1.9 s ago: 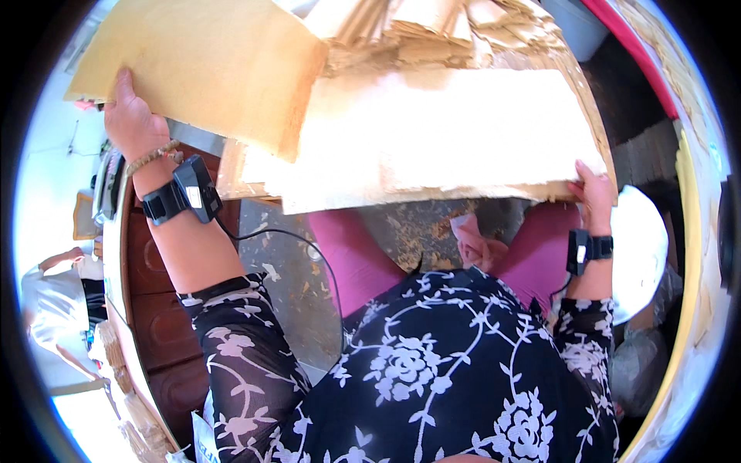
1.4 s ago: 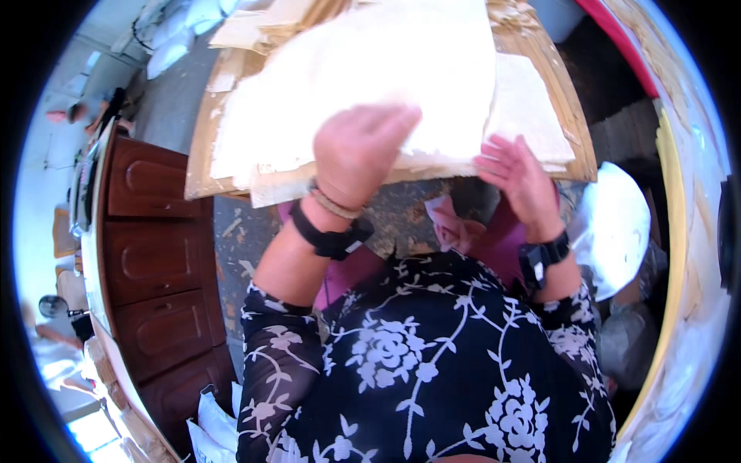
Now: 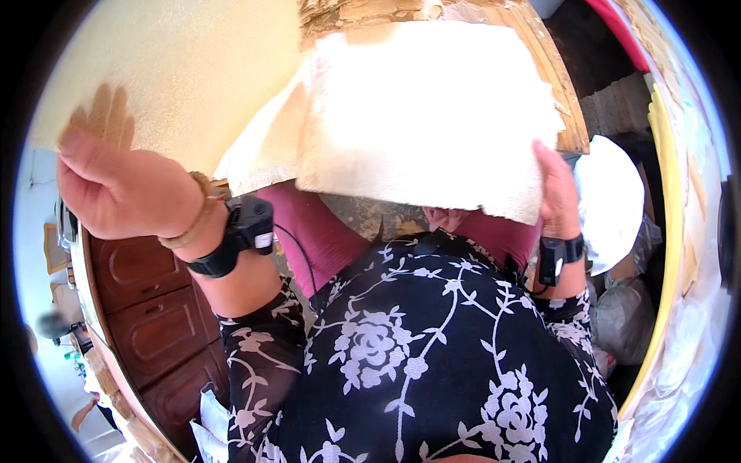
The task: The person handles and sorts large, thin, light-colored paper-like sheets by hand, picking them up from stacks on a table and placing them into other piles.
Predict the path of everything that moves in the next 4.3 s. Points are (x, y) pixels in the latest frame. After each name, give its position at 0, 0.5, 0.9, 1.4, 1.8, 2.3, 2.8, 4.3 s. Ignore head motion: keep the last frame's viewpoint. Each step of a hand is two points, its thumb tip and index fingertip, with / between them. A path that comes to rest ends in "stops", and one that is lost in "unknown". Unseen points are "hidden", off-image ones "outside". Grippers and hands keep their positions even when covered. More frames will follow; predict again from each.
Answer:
thin cream sheet: (174, 69) (355, 104) (308, 144) (308, 144) (308, 144) hidden hidden hidden
thin cream sheet bundle: (423, 127) (641, 137) (590, 120) (520, 106) (491, 116) (400, 79) (388, 97) (366, 106)
left hand: (86, 125)/(105, 98) (446, 152)/(442, 134) (392, 106)/(416, 105) (359, 65)/outside outside (258, 82)/(267, 67) (302, 160)/(317, 158) (267, 177)/(296, 176)
right hand: (541, 143)/(525, 137) (677, 135)/(670, 119) (645, 26)/outside (566, 35)/(511, 24) (562, 46)/(501, 38) (550, 75)/(489, 77) (486, 112)/(488, 86) (360, 193)/(338, 161)

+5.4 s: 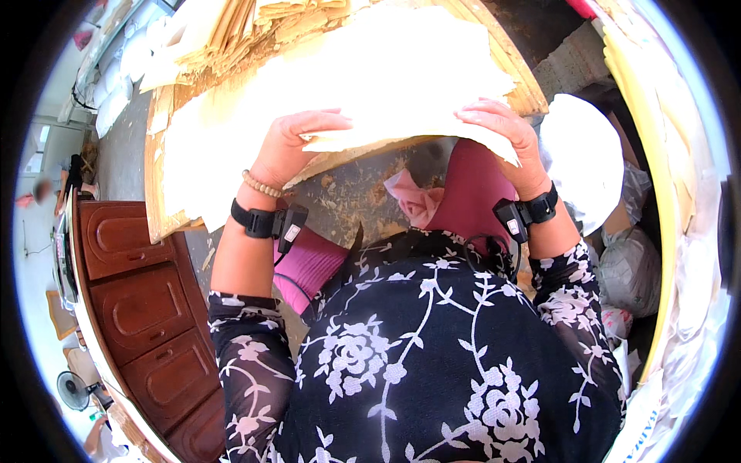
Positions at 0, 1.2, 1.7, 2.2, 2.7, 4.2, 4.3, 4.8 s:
thin cream sheet bundle: (405, 87) (378, 91) (374, 91) (345, 124) (354, 111) (268, 140) (268, 139) (282, 144)
left hand: (336, 146)/(348, 126) (325, 135)/(305, 136) (364, 154)/(363, 120) (265, 119)/(281, 117) (373, 167)/(391, 143) (240, 169)/(232, 168) (243, 170)/(231, 165) (243, 203)/(244, 180)
right hand: (473, 138)/(461, 120) (424, 140)/(413, 110) (447, 128)/(431, 113) (401, 138)/(393, 124) (403, 111)/(400, 102) (306, 139)/(279, 114) (307, 152)/(280, 130) (349, 119)/(326, 110)

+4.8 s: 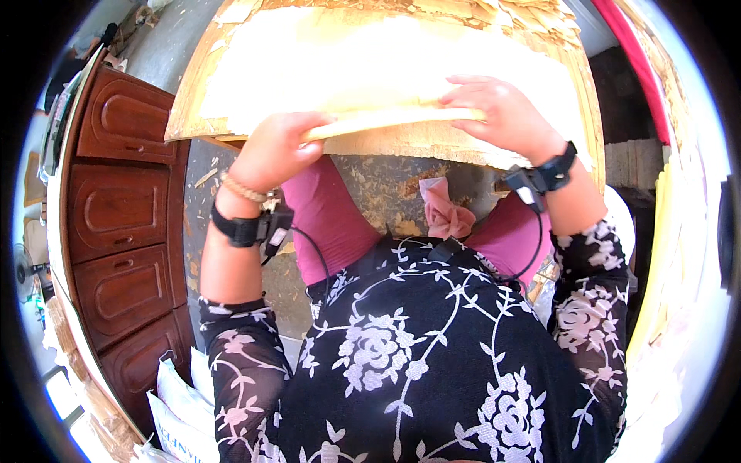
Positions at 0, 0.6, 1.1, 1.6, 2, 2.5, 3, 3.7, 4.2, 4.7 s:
thin cream sheet bundle: (388, 104) (393, 88) (407, 78) (385, 88) (424, 69) outside outside stops
thin cream sheet bundle: hidden hidden hidden hidden hidden (487, 105) (487, 105) (487, 105) (503, 104) (517, 111)
left hand: (318, 140)/(330, 117) (319, 80)/(301, 100) (419, 125)/(402, 68) (373, 126)/(361, 71) (340, 87)/(358, 72) outside (458, 15)/outside (492, 156)/(497, 124) (490, 138)/(490, 134) (490, 137)/(488, 135)
right hand: (463, 117)/(447, 98) (462, 76)/(469, 87) (464, 81)/(477, 88) (397, 103)/(404, 66) (527, 85)/(536, 65) (583, 153)/(595, 142) (574, 146)/(585, 140) (579, 136)/(577, 131) (591, 142)/(582, 136) (580, 168)/(553, 159)

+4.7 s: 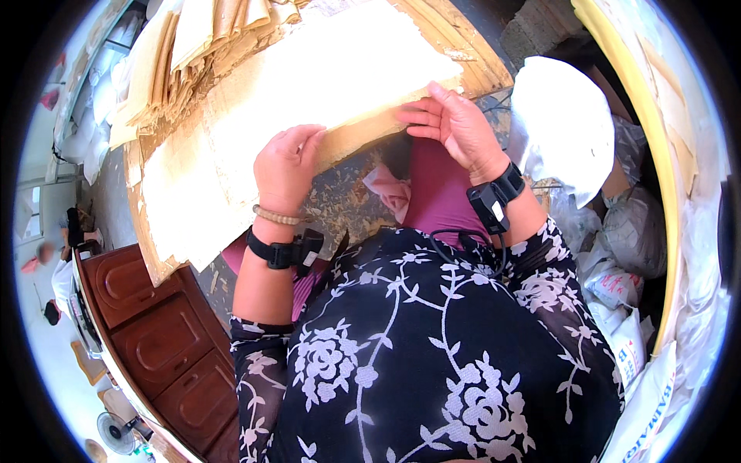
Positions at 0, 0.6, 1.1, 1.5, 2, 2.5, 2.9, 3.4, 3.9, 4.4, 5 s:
thin cream sheet bundle: (336, 81) (325, 80) (305, 82) (310, 66) (306, 93) (173, 127) (158, 78) (321, 127) (329, 126) (343, 121) (354, 122)
thin cream sheet with ragged edge: hidden hidden hidden hidden hidden (334, 82) (323, 110) (420, 53) (436, 64) (444, 70) hidden
left hand: (317, 134)/(316, 132) (374, 117)/(362, 93) (330, 114)/(322, 113) (347, 112)/(336, 94) (361, 95)/(355, 98) (85, 96)/(96, 81) (83, 111)/(89, 85) (234, 183)/(245, 167) (240, 168)/(241, 140) (285, 137)/(289, 132) (276, 117)/(285, 99)
right hand: (440, 77)/(411, 90) (415, 85)/(401, 92) (381, 88)/(364, 92) (377, 86)/(360, 88) (390, 84)/(385, 90) (407, 83)/(404, 87) (406, 81)/(405, 83) (408, 99)/(404, 96) (435, 104)/(432, 103) (431, 101)/(428, 105) (452, 89)/(429, 95)

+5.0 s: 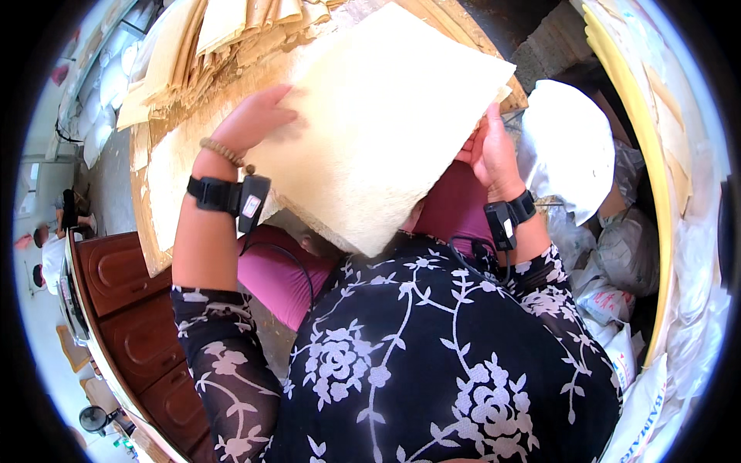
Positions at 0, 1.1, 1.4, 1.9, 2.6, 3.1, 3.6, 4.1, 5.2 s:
thin cream sheet bundle: (376, 127) (369, 133) (373, 127) (371, 120) (357, 134) (310, 136) (272, 148) (255, 167) (297, 171)
left hand: (296, 114)/(306, 97) (320, 209)/(336, 205) (334, 209)/(338, 193) (347, 209)/(348, 195) (303, 219)/(302, 219) (200, 154)/(175, 127) (282, 204)/(279, 189) (260, 207)/(255, 193) (363, 238)/(379, 239)
right hand: (480, 104)/(455, 107) (456, 136)/(450, 116) (450, 130)/(433, 125) (424, 155)/(427, 132) (457, 139)/(430, 132) (411, 164)/(390, 171) (379, 215)/(360, 200) (296, 178)/(277, 156) (365, 166)/(363, 145)

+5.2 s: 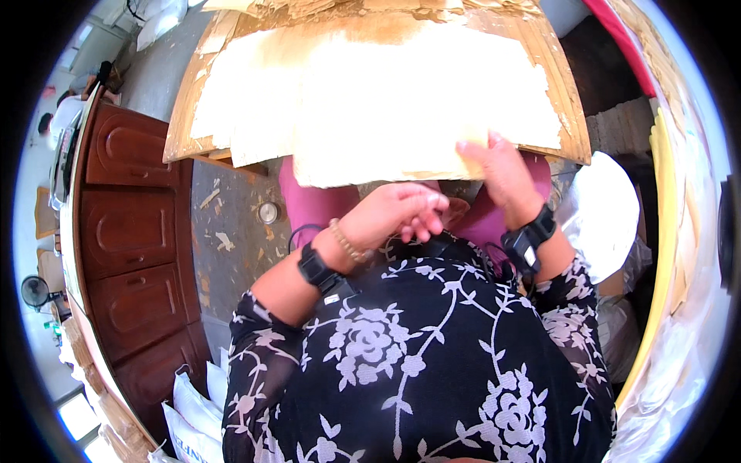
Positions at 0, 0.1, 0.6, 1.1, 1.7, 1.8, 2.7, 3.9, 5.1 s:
thin cream sheet bundle: (394, 116) (417, 111) (428, 111) (449, 119) (474, 109) (473, 102) (475, 106) (464, 81) outside
left hand: (434, 194)/(443, 204) (403, 188)/(414, 196) (380, 145)/(384, 155) (467, 191)/(475, 198) (397, 116)/(400, 117) (406, 102)/(397, 111) (399, 117)/(405, 106) (484, 147)/(477, 90) outside
right hand: (459, 137)/(457, 124) (485, 120)/(486, 99) (489, 121)/(477, 82) (502, 168)/(494, 146) (528, 142)/(523, 134) (523, 136)/(526, 127) (536, 139)/(530, 129) (523, 84)/(535, 74) (559, 128)/(569, 114)

